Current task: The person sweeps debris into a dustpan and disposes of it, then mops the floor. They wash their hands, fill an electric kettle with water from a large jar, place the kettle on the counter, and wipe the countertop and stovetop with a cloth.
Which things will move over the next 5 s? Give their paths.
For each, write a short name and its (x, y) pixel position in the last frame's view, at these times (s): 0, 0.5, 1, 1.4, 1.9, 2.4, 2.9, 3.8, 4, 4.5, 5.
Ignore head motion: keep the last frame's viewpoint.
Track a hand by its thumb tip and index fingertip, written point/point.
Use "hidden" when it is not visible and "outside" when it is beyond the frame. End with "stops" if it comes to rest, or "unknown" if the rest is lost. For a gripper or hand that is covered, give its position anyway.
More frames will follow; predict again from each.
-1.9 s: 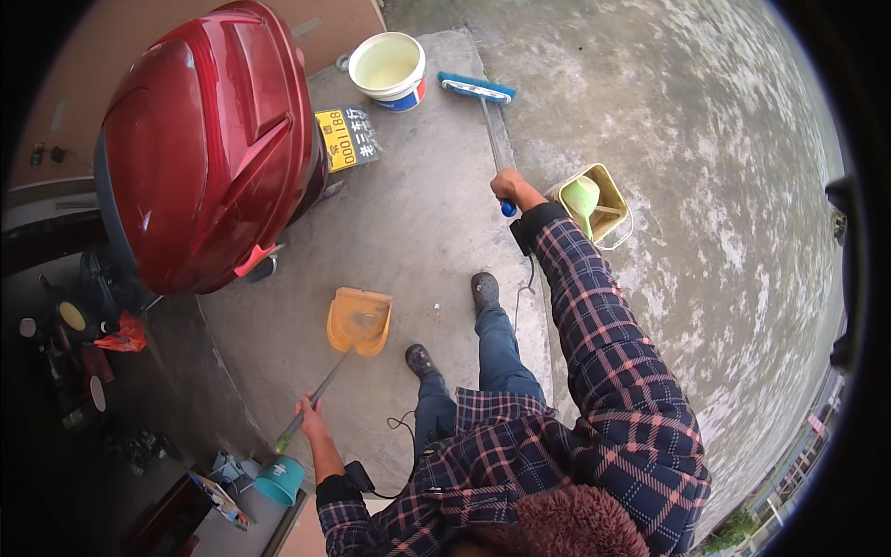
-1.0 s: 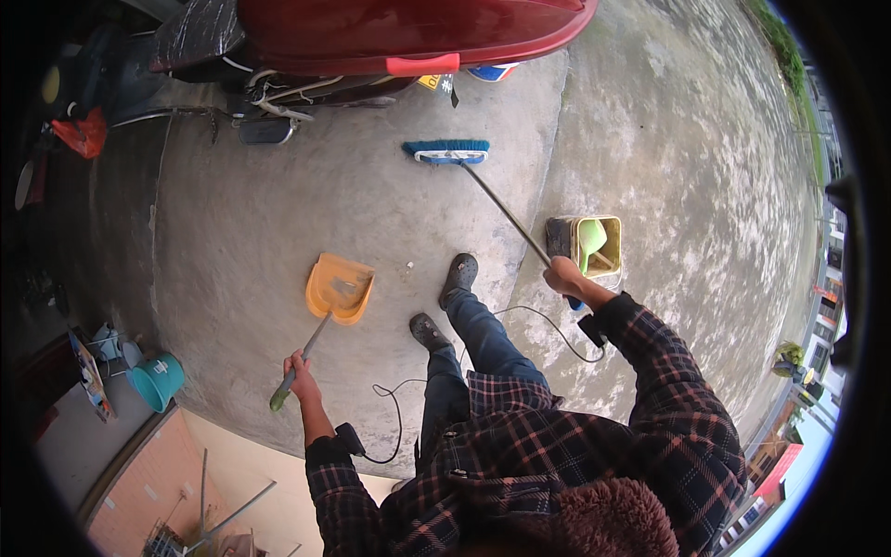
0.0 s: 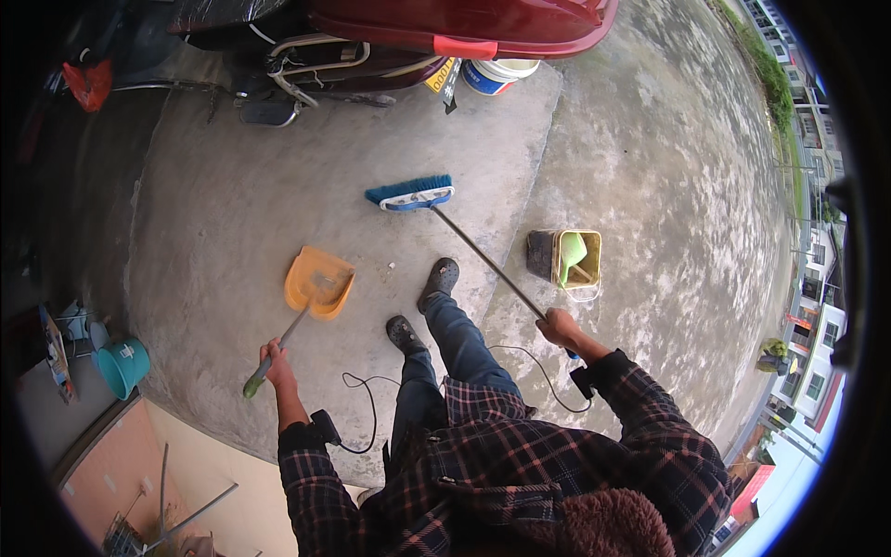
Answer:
blue broom with metal handle: (420, 199) (521, 152) (424, 244) (358, 177) (376, 245) (429, 223) (419, 263) (403, 316) (414, 275) (376, 308) (385, 282)
orange long-handled dustpan: (319, 284) (319, 281) (320, 289) (325, 322) (337, 365) (346, 349) (353, 328) (354, 329) (355, 328) (360, 328) (353, 323)
left hand: (271, 342)/(277, 343) (270, 337)/(275, 340) (277, 335)/(283, 335) (295, 401)/(302, 398) (312, 426)/(317, 423) (318, 398)/(322, 393) (335, 346)/(338, 351) (346, 330)/(344, 340) (348, 326)/(344, 337) (356, 316)/(352, 321) (324, 334)/(328, 340)
right hand: (538, 324)/(547, 325) (520, 239)/(525, 250) (500, 348)/(508, 354) (457, 259)/(462, 266) (509, 305)/(512, 293) (572, 298)/(570, 294) (471, 382)/(476, 378) (446, 368)/(458, 371) (483, 357)/(488, 367) (448, 407)/(455, 415) (493, 397)/(497, 398)

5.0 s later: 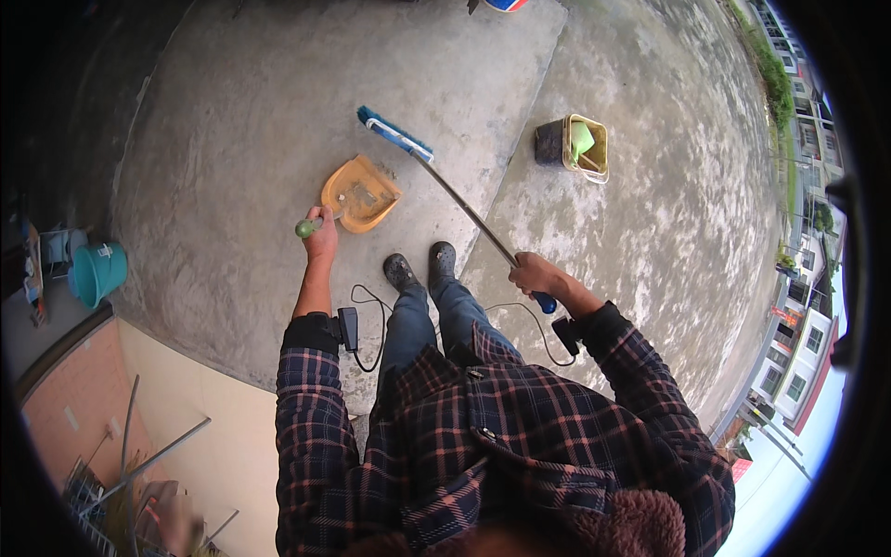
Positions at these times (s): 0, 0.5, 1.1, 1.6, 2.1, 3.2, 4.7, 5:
blue broom with metal handle: (402, 141) (362, 177) (338, 124) (393, 202) (449, 152) (390, 275) (342, 345) (352, 366)
orange long-handled dustpan: (359, 195) (353, 209) (353, 243) (355, 287) (359, 264) (341, 291) (257, 345) (227, 380)
left hand: (326, 205)/(328, 215) (335, 201)/(332, 211) (298, 320)/(307, 317) (309, 347)/(316, 342) (331, 293)/(335, 297) (325, 317)/(326, 317) (244, 477)/(255, 478) (248, 524)/(256, 519)
right hand: (514, 278)/(518, 280) (492, 303)/(496, 303) (415, 226)/(422, 229) (541, 242)/(543, 236) (526, 259)/(533, 269) (488, 366)/(491, 361) (459, 369)/(470, 364) (405, 353)/(410, 350)

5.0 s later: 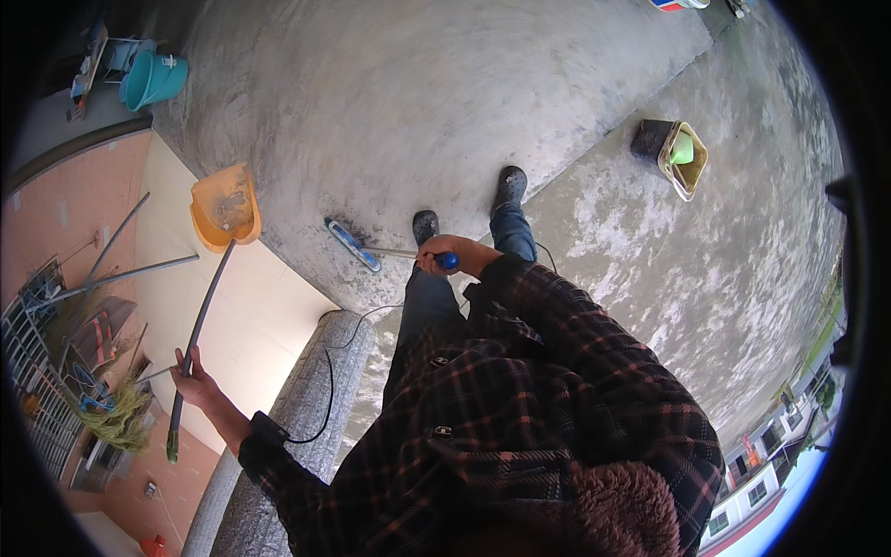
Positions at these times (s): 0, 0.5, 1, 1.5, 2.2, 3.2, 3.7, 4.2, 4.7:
blue broom with metal handle: (356, 246) (526, 114) (596, 55) (649, 57) (503, 127) (467, 54) (488, 185) (329, 45) outside
orange long-handled dustpan: (226, 209) (282, 175) (418, 56) (463, 15) (425, 11) (419, 29) (348, 32) (318, 39) (301, 22)
left hand: (170, 365)/(180, 364) (182, 284)/(191, 287) (276, 79)/(278, 84) outside outside (391, 5)/(384, 12) (280, 7)/(286, 12) (286, 27)/(283, 39) (230, 29)/(236, 32)
right hand: (415, 258)/(421, 256) (614, 170)/(619, 176) (669, 178)/(673, 185) (608, 118)/(606, 124) (446, 278)/(448, 280) (362, 221)/(363, 229) (411, 241)/(408, 243) (330, 194)/(330, 203) (424, 131)/(425, 141)

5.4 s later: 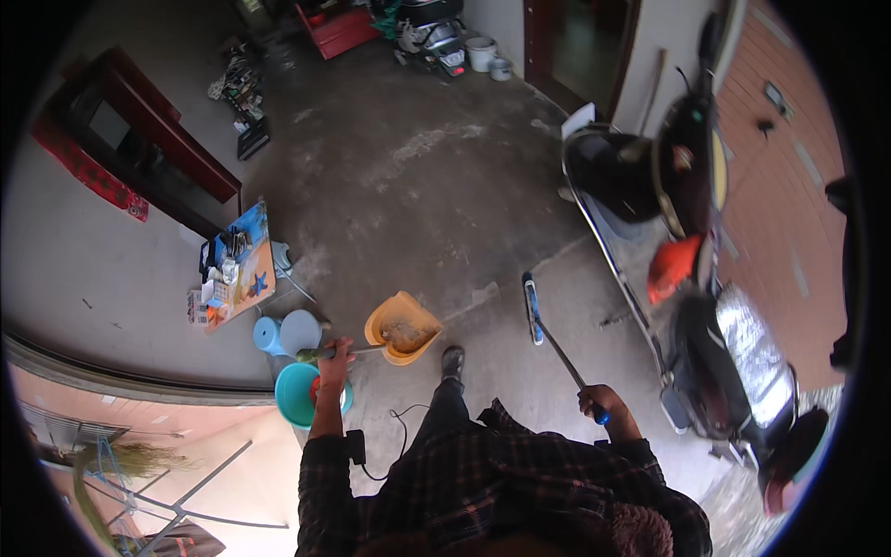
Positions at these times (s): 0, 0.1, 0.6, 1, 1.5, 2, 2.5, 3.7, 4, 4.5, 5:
blue broom with metal handle: (533, 311) (522, 283) (512, 203) (508, 144) (529, 117) (550, 124) (522, 87) (508, 63) (502, 56) (489, 49) (462, 22)
orange long-handled dustpan: (402, 330) (394, 303) (424, 191) (451, 113) (481, 43) (470, 24) (418, 12) (412, 10) (416, 17) (431, 20) (429, 20)
left hand: (342, 338)/(347, 341) (344, 304)/(350, 309) (366, 175)/(370, 184) (386, 91)/(387, 102) (445, 28)/(448, 36) (451, 13)/(452, 18) (439, 22)/(436, 23) outside outside outside outside
right hand: (582, 394)/(586, 399) (576, 361)/(583, 364) (575, 278)/(579, 283) (552, 198)/(559, 197) (556, 146)/(558, 147) (568, 144)/(574, 142) (538, 77)/(537, 77) (527, 38)/(523, 41) (523, 24)/(524, 30) (515, 20)/(518, 28) outside

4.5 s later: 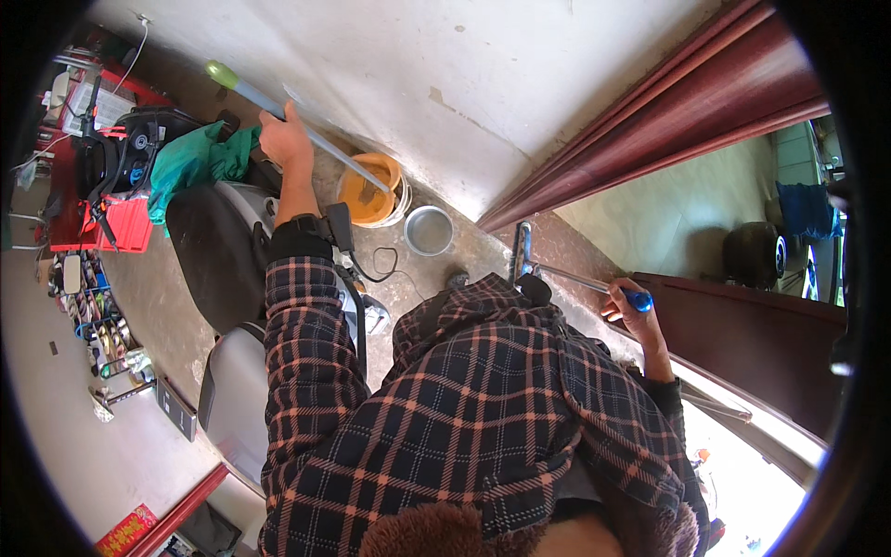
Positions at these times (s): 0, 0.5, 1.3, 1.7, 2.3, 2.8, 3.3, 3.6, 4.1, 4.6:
blue broom with metal handle: (525, 259) (475, 242) (442, 283) (355, 249) (362, 208) (351, 206) stops
orange long-handled dustpan: (370, 188) (352, 160) (380, 211) (382, 234) stops
string mop with wooden handle: (639, 376) (639, 376) (639, 376) (639, 376) (639, 376) (639, 376) (661, 370) (661, 372) (606, 336) (488, 285)
left hand: (291, 103)/(274, 117) (296, 74)/(277, 89) (375, 183)/(373, 184) (376, 193)/(368, 184) (298, 159)/(291, 151) (252, 163)/(250, 164) (276, 284)/(271, 280) (373, 288)/(368, 279) (495, 352)/(494, 349) (487, 378)/(478, 386)
right hand: (613, 290)/(610, 291) (573, 247)/(574, 255) (457, 282)/(474, 277) (357, 219)/(358, 172) (570, 323)/(564, 314) (699, 382)/(687, 374) (753, 381)/(747, 370) (684, 407)/(683, 408) (553, 406)/(554, 411) (487, 439)/(489, 441)

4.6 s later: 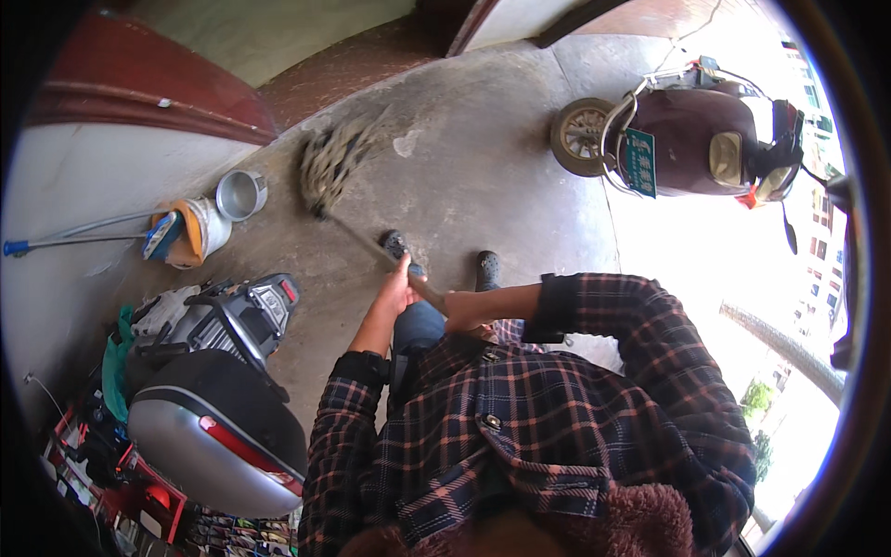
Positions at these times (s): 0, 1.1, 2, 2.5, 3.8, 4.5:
string mop with wooden handle: (331, 174) (545, 230) (336, 396) (411, 376) (555, 447) (496, 433)
left hand: (406, 256)/(414, 270) (606, 261)/(604, 261) (414, 376)/(421, 376) (496, 322)/(501, 324) (596, 321)/(597, 323) (525, 391)/(528, 392)
right hand: (449, 326)/(458, 323) (621, 331)/(622, 331) (455, 398)/(467, 395) (547, 350)/(555, 350) (639, 364)/(641, 363) (564, 410)/(569, 406)

